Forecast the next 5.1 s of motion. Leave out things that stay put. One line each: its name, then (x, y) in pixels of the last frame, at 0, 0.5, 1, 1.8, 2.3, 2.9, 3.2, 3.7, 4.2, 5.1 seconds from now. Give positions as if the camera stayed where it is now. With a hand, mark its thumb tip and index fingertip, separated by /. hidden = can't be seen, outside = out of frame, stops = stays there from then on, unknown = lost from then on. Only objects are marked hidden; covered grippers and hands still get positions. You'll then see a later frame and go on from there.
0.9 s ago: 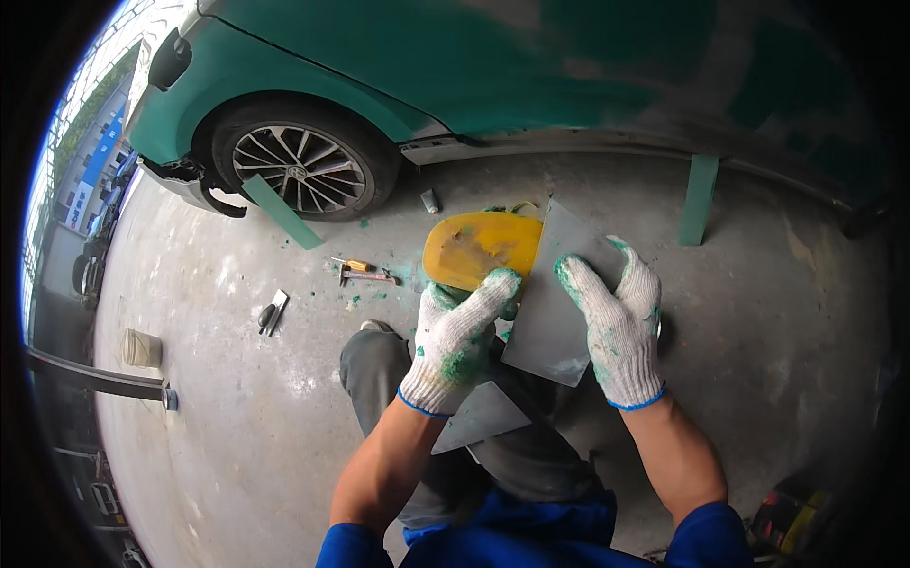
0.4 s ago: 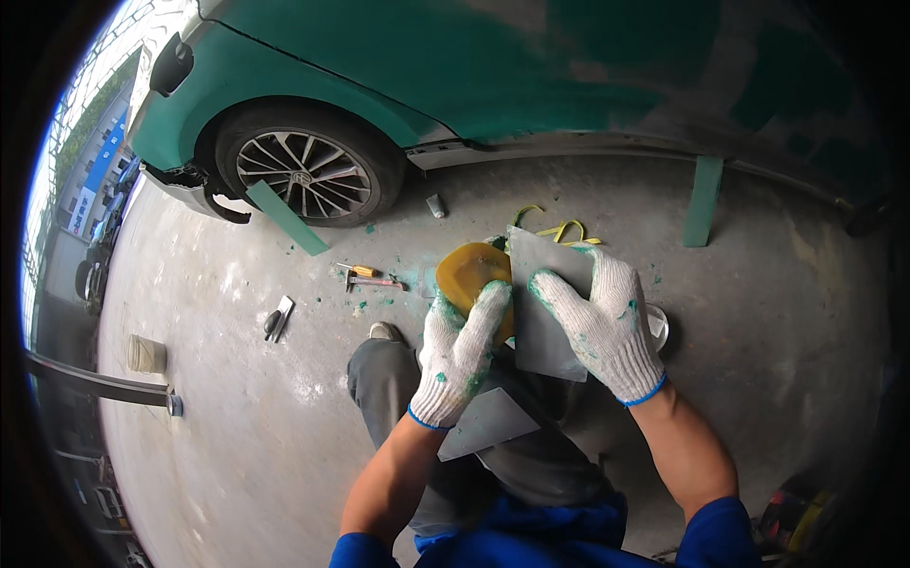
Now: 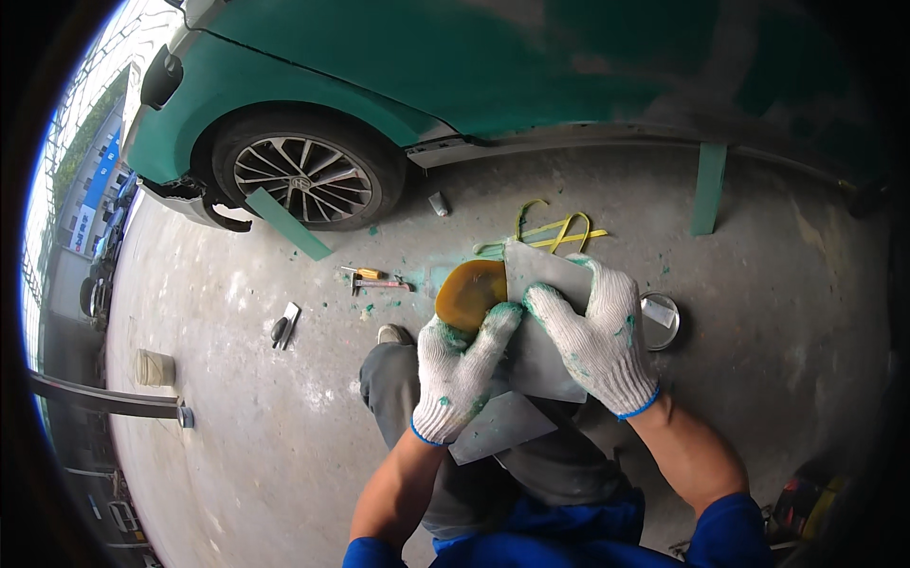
yellow plastic spreader: (476, 295) (463, 292) (466, 302) (495, 316) (491, 303) (469, 308) (476, 321) (466, 316) (468, 320) (461, 312)
gray rectangular metal scraper: (547, 321) (535, 320) (539, 335) (548, 313) (557, 299) (523, 359) (542, 333) (529, 364) (530, 360) (528, 348)
left hand: (505, 313)/(497, 290) (494, 311)/(477, 282) (496, 329)/(485, 296) (506, 342)/(503, 318) (506, 335)/(497, 285) (483, 356)/(480, 314) (485, 365)/(483, 325) (475, 359)/(475, 333) (476, 363)/(475, 321) (476, 364)/(473, 310)
right hand: (538, 290)/(548, 279) (524, 297)/(544, 268) (520, 321)/(529, 286) (539, 301)/(549, 261) (544, 271)/(551, 240) (513, 323)/(527, 293) (523, 305)/(541, 281) (511, 354)/(517, 319) (514, 351)/(515, 325) (511, 331)/(524, 303)

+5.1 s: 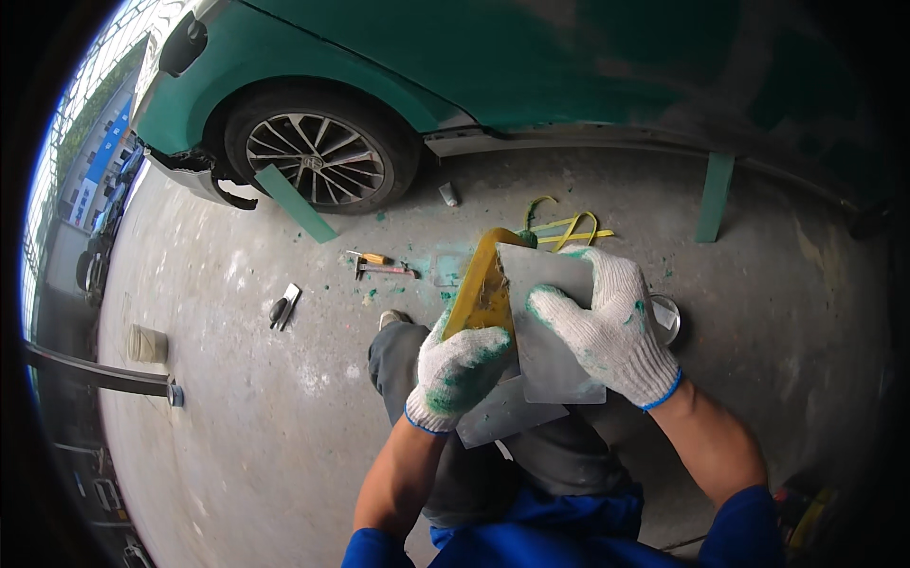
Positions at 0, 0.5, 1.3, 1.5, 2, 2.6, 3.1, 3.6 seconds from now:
yellow plastic spreader: (483, 288) (483, 289) (508, 293) (508, 299) (516, 279) (516, 259) (512, 301) (498, 314)
gray rectangular metal scraper: (552, 324) (536, 365) (555, 370) (568, 331) (567, 352) (587, 280) (579, 319) (558, 332)
left hand: (497, 339)/(493, 288) (487, 335)/(491, 298) (507, 345)/(512, 303) (513, 347)/(512, 303) (527, 344)/(531, 294) (540, 288)/(536, 268) (540, 345)/(541, 313) (529, 354)/(530, 326)
right hand: (537, 305)/(550, 280) (523, 331)/(534, 303) (538, 347)/(542, 315) (549, 313)/(555, 290) (549, 341)/(543, 312) (576, 264)/(589, 231) (560, 297)/(567, 268) (539, 316)/(545, 287)

